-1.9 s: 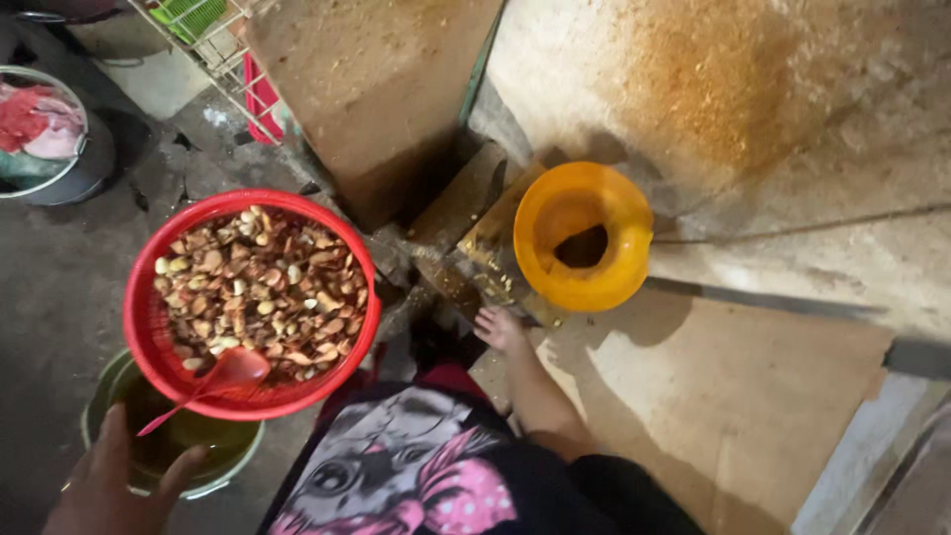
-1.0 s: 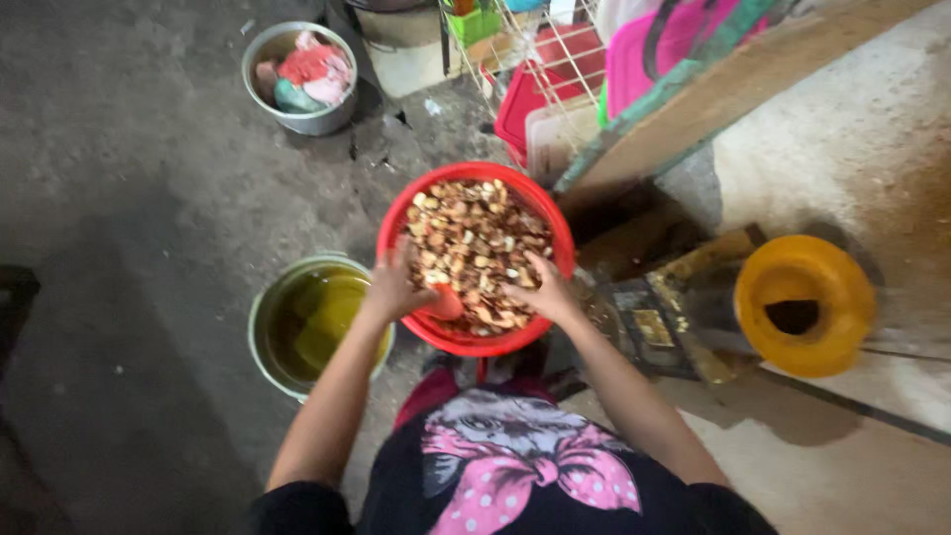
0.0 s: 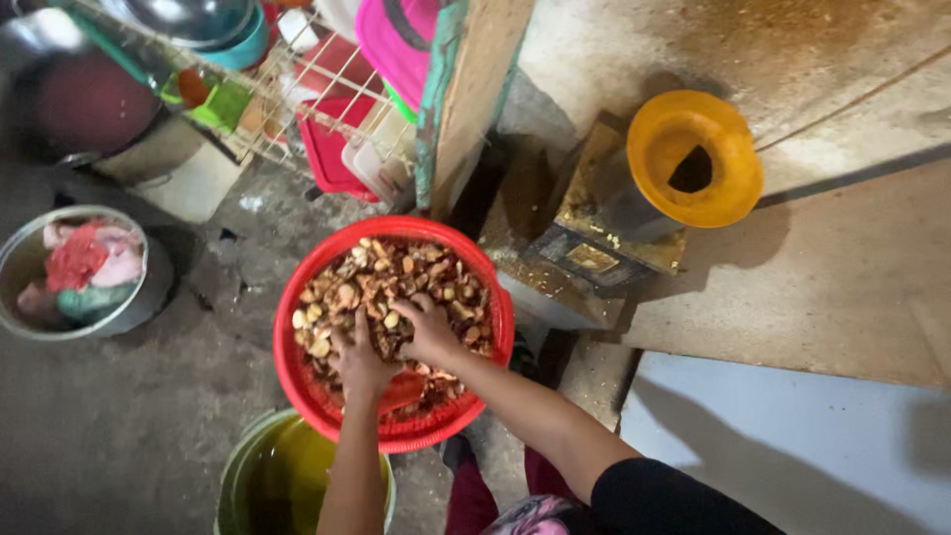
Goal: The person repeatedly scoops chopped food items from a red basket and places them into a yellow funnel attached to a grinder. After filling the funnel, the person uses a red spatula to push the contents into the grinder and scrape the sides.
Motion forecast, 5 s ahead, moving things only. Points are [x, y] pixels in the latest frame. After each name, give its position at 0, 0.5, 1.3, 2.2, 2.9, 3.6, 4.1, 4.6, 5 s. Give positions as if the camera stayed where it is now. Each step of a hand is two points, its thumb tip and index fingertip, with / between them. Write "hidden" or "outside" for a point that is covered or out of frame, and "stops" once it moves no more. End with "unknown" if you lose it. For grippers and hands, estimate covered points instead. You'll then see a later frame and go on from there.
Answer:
handful of chopped brown food pieces: hidden [391, 317] [466, 251] [703, 154] [671, 177] [667, 194] [668, 192] [655, 199] [658, 188]
left hand: [405, 366]/[356, 307] [405, 343]/[382, 293] [479, 275]/[469, 211] [695, 177]/[691, 140] [675, 199]/[652, 165] [664, 194]/[632, 167] [668, 192]/[638, 180] [633, 158]/[622, 170] [645, 175]/[637, 163]
right hand: [404, 357]/[394, 307] [388, 300]/[394, 300] [475, 227]/[471, 223] [700, 153]/[705, 149] [693, 168]/[695, 158] [684, 210]/[688, 178] [681, 212]/[690, 177] [681, 213]/[687, 176] [682, 205]/[682, 175]

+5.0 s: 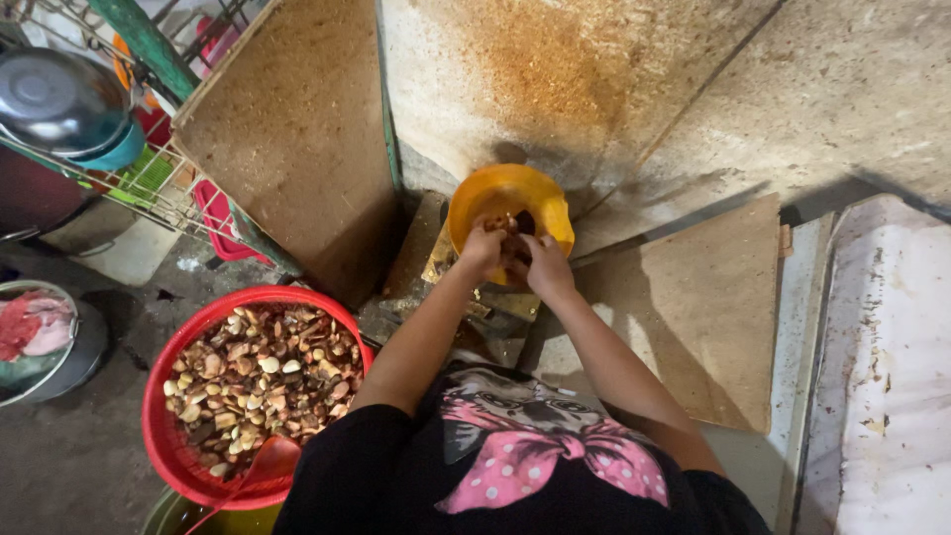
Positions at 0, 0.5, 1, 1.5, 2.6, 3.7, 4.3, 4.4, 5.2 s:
left hand: [504, 228]/[501, 216] [500, 229]/[502, 210] [497, 248]/[482, 215] [514, 233]/[513, 201] [310, 310]/[276, 275] [491, 264]/[454, 249] [484, 255]/[445, 239] [455, 260]/[415, 241] [275, 416]/[222, 382]
right hand: [522, 262]/[522, 233] [523, 248]/[525, 233] [517, 258]/[520, 225] [517, 233]/[531, 226] [512, 270]/[519, 244] [507, 228]/[518, 213] [515, 247]/[510, 225] [516, 245]/[510, 223] [305, 391]/[285, 319]

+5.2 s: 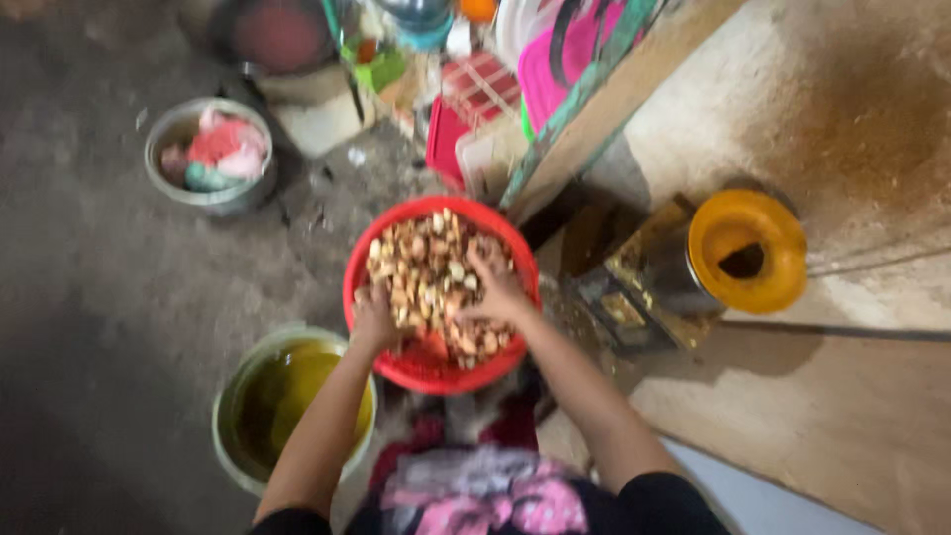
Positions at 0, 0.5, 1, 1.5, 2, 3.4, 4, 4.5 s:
handful of chopped brown food pieces: hidden hidden [407, 260] [394, 267] [579, 219] [666, 207] [668, 220] [673, 212]
left hand: [413, 330]/[379, 278] [397, 316]/[403, 239] [419, 307]/[414, 258] [410, 295]/[401, 254] [576, 247]/[584, 211] [661, 195]/[664, 208] [674, 242]/[675, 214] [675, 234]/[677, 216]
right hand: [459, 318]/[471, 244] [413, 305]/[417, 240] [404, 260]/[417, 261] [403, 258]/[406, 260] [598, 215]/[594, 217] [680, 201]/[677, 193] stops

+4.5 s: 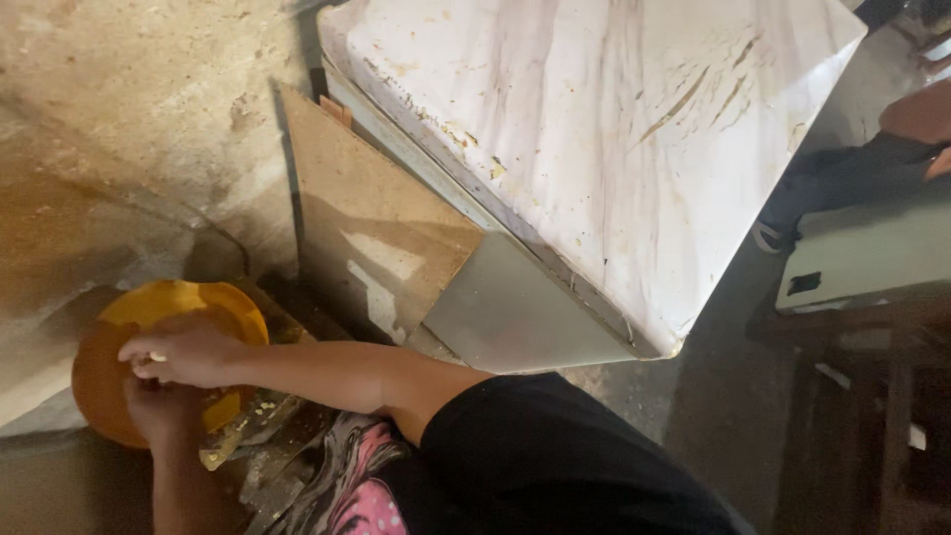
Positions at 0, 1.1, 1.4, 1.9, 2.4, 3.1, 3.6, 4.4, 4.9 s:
handful of chopped brown food pieces: [152, 366] [224, 305] [228, 310] [233, 302] [244, 300] [241, 304] [242, 306] [234, 312] [227, 316]
left hand: [184, 361]/[162, 351] [213, 318]/[185, 313] [204, 329]/[192, 330] [254, 330]/[227, 329] [250, 326]/[220, 325] [244, 333]/[221, 327] [245, 336]/[216, 327] [255, 336]/[219, 330] [249, 337]/[232, 329]
right hand: [139, 372]/[124, 357] [222, 292]/[208, 265] [238, 288]/[226, 268] [257, 250]/[262, 260] [274, 269]/[272, 263] [272, 268]/[266, 252] [279, 269]/[266, 245] [268, 302]/[247, 282] [272, 306]/[249, 301]

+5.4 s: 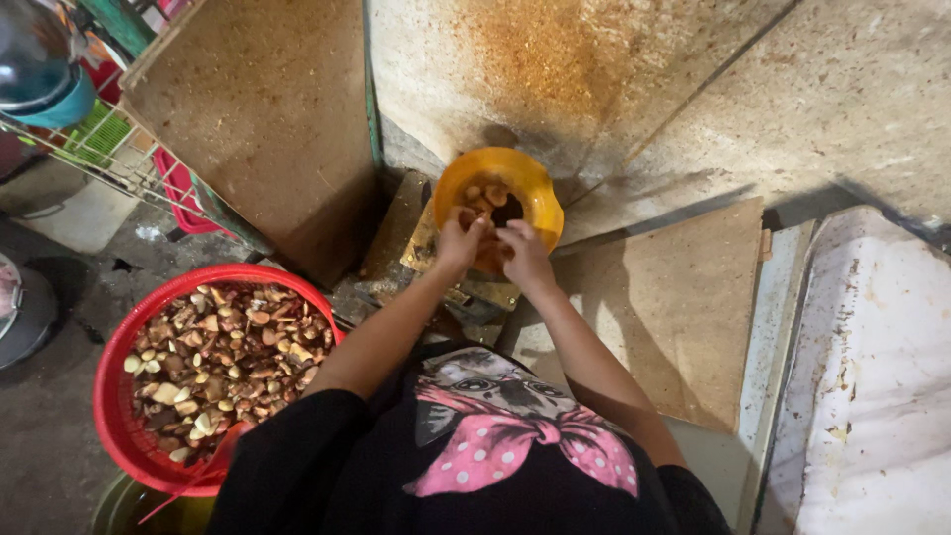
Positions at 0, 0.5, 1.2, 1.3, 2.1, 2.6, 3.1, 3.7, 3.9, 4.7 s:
red plastic spatula: [226, 449] [226, 449] [226, 449] [226, 449] [226, 449] [226, 449] [226, 449] [226, 449] [226, 449] [241, 408]
handful of chopped brown food pieces: [483, 211] [461, 214] [448, 207] [452, 207] [448, 203] [477, 209] [500, 208] [519, 213] hidden hidden
left hand: [480, 221]/[472, 216] [462, 223]/[454, 218] [456, 210]/[448, 204] [458, 207]/[448, 200] [445, 202]/[435, 189] [487, 210]/[476, 196] [499, 217]/[500, 189] [386, 213]/[366, 196] [321, 237]/[295, 227] [249, 413]/[248, 393]
right hand: [507, 253]/[499, 231] [493, 210]/[473, 193] [514, 226]/[507, 220] [503, 220]/[500, 208] [468, 222]/[476, 217] [521, 221]/[523, 218] [511, 209]/[515, 199] [524, 214]/[528, 210] [532, 219]/[533, 218] [399, 317]/[400, 314]

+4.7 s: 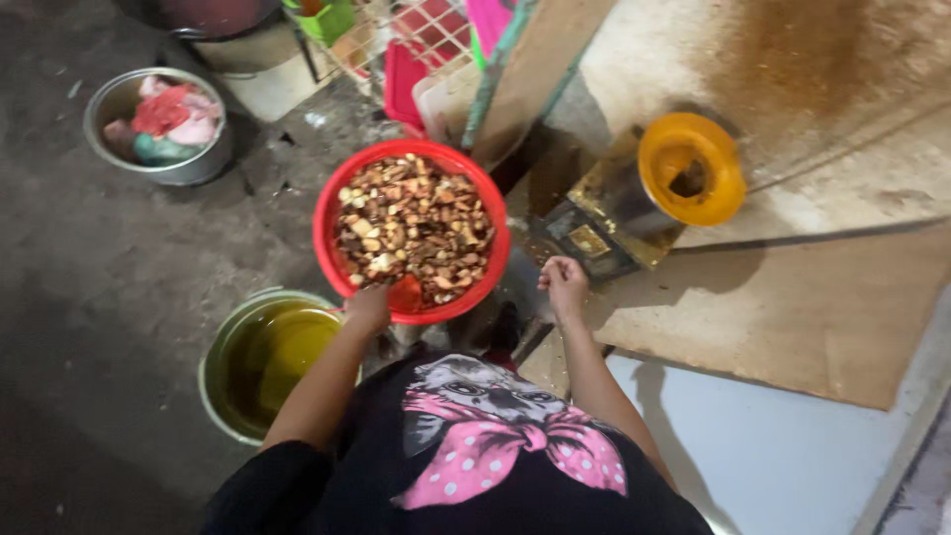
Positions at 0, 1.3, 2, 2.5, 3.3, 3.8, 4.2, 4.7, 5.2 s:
red plastic spatula: [398, 297] [356, 239] stops
handful of chopped brown food pieces: hidden hidden [386, 281] [391, 278] [459, 239] [664, 184] [664, 192] [657, 186] [658, 186]
left hand: [383, 309]/[384, 293] [379, 336]/[373, 268] [395, 314]/[381, 260] [404, 305]/[391, 253] [476, 269]/[448, 207] [663, 220]/[661, 156] [667, 229]/[651, 167] [656, 221]/[641, 171] [654, 216]/[644, 183]
right hand: [550, 261]/[549, 260] [407, 316]/[427, 259] [391, 301]/[402, 264] [394, 260]/[407, 259] [470, 224]/[465, 228] [687, 171]/[675, 168] [680, 185]/[673, 181] [682, 188]/[684, 188] [681, 187]/[683, 195]

